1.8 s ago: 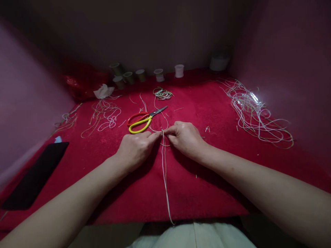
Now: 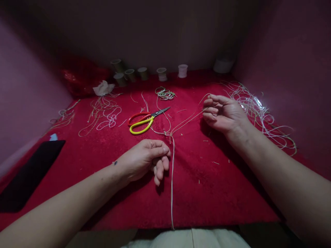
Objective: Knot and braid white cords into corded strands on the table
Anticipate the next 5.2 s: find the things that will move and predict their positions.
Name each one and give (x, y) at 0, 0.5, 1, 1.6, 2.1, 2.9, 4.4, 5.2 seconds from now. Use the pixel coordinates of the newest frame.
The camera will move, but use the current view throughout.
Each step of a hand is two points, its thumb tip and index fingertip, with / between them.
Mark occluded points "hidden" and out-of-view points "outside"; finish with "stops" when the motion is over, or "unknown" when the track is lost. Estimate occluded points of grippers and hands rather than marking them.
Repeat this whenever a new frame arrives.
white knotted cord strand: (173, 143) (169, 142) (167, 143) (166, 143) (166, 142) (166, 141) (166, 146) (171, 145)
left hand: (170, 150)/(170, 156) (173, 147)/(180, 151) (170, 150)/(172, 159) (169, 144)/(173, 148) (170, 147)/(171, 150) (170, 139)/(169, 143) (168, 150)/(175, 142) (127, 128)/(129, 132)
right hand: (209, 98)/(214, 100) (208, 97)/(214, 98) (239, 88)/(240, 90) (174, 135)/(174, 137) (177, 127)/(177, 129) (173, 135)/(170, 134) (168, 138)/(173, 140) (174, 136)/(179, 136)

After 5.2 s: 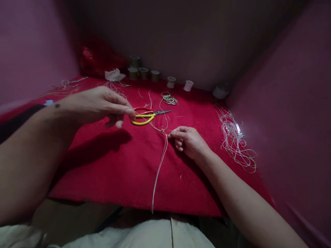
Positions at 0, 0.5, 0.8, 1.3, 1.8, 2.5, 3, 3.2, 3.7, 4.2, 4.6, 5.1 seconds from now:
white knotted cord strand: (167, 141) (165, 141) (165, 140) (163, 140) (162, 139) (161, 139) (161, 137) stops
left hand: (135, 115)/(134, 120) (163, 131)/(156, 139) (162, 133)/(156, 137) (160, 129)/(156, 130) (167, 150)/(168, 157) (165, 149)/(162, 157) (162, 138)/(165, 142) (162, 138)/(163, 141) (164, 140)/(163, 142) (163, 140)/(162, 141) (164, 140)/(162, 143) (166, 140)/(163, 146)
right hand: (171, 134)/(174, 135) (172, 135)/(167, 132) (166, 135)/(164, 132) (166, 132)/(167, 135) (176, 125)/(178, 127) (213, 116)/(215, 117) (168, 134)/(166, 135) (167, 133)/(166, 136) (166, 131)/(168, 134) (168, 131)/(166, 134) stops

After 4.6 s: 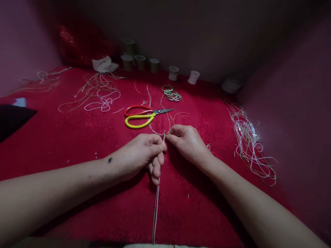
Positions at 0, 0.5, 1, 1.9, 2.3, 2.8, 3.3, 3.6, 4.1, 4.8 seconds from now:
white knotted cord strand: (164, 141) (165, 143) (164, 148) (165, 149) (162, 149) (161, 148) (164, 148) (167, 148) (165, 146) (161, 144)
left hand: (168, 149)/(165, 153) (171, 150)/(166, 157) (170, 151)/(172, 147) (129, 140)/(130, 140) (157, 141)/(153, 143) (162, 142)/(159, 142) (162, 146)/(159, 145) (170, 162)/(166, 173) (166, 161)/(164, 170) (160, 142)/(158, 146)
right hand: (169, 136)/(168, 140) (170, 138)/(169, 142) (175, 141)/(177, 142) (175, 144)/(179, 144) (177, 146)/(168, 144) (167, 144)/(161, 141) (177, 137)/(174, 138) (194, 123)/(195, 124) (217, 117)/(220, 116) (215, 118)/(211, 116)

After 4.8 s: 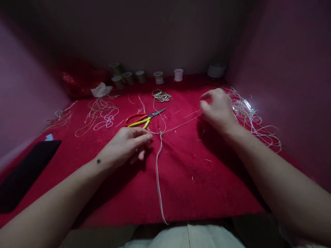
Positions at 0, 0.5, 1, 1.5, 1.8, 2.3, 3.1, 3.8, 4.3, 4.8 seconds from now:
left hand: (156, 139)/(156, 143) (164, 138)/(162, 146) (166, 140)/(164, 145) (167, 139)/(164, 145) (161, 148)/(167, 142) (168, 155)/(163, 162) (148, 138)/(144, 141) (158, 137)/(159, 135) (167, 153)/(172, 160) (167, 153)/(169, 161)
right hand: (201, 105)/(197, 105) (166, 134)/(166, 137) (167, 133)/(166, 136) (167, 133)/(167, 135) (167, 137)/(170, 141) (168, 137)/(169, 139) (167, 134)/(167, 135) (165, 137)/(165, 140) (186, 116)/(188, 118) (220, 97)/(217, 103)

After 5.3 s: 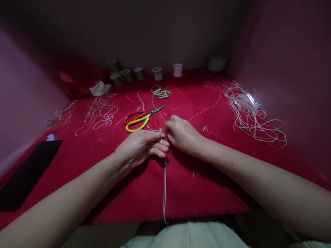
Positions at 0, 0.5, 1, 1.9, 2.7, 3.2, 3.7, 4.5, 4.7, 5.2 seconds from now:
left hand: (162, 137)/(166, 139) (167, 137)/(164, 145) (166, 137)/(163, 141) (162, 136)/(161, 137) (142, 148)/(137, 154) (141, 134)/(140, 137) (156, 135)/(156, 137) (162, 137)/(161, 137) (162, 137)/(160, 137) (160, 141)/(158, 150)
right hand: (168, 132)/(167, 134) (167, 130)/(167, 132) (165, 131)/(165, 130) (168, 132)/(171, 136) (172, 131)/(175, 132) (171, 132)/(173, 133) (175, 134)/(165, 136) (166, 136)/(161, 135) (164, 136)/(162, 137) (170, 126)/(169, 130)

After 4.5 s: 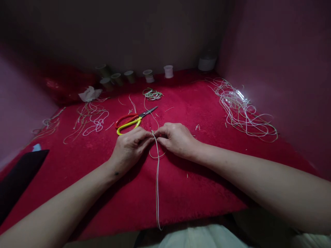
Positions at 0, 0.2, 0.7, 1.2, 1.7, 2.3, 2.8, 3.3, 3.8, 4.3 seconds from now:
left hand: (153, 139)/(153, 140) (154, 139)/(153, 140) (151, 144)/(150, 153) (156, 151)/(159, 159) (157, 151)/(159, 160) (154, 148)/(155, 155) (151, 138)/(155, 141) (156, 138)/(154, 147) (157, 139)/(152, 147) (155, 141)/(153, 145)
right hand: (158, 139)/(154, 137) (157, 139)/(154, 139) (162, 128)/(161, 132) (163, 121)/(166, 124) (183, 103)/(183, 102) (196, 99)/(195, 99) (163, 133)/(162, 135) (158, 136)/(158, 139) (160, 131)/(159, 136) (160, 131)/(159, 135)

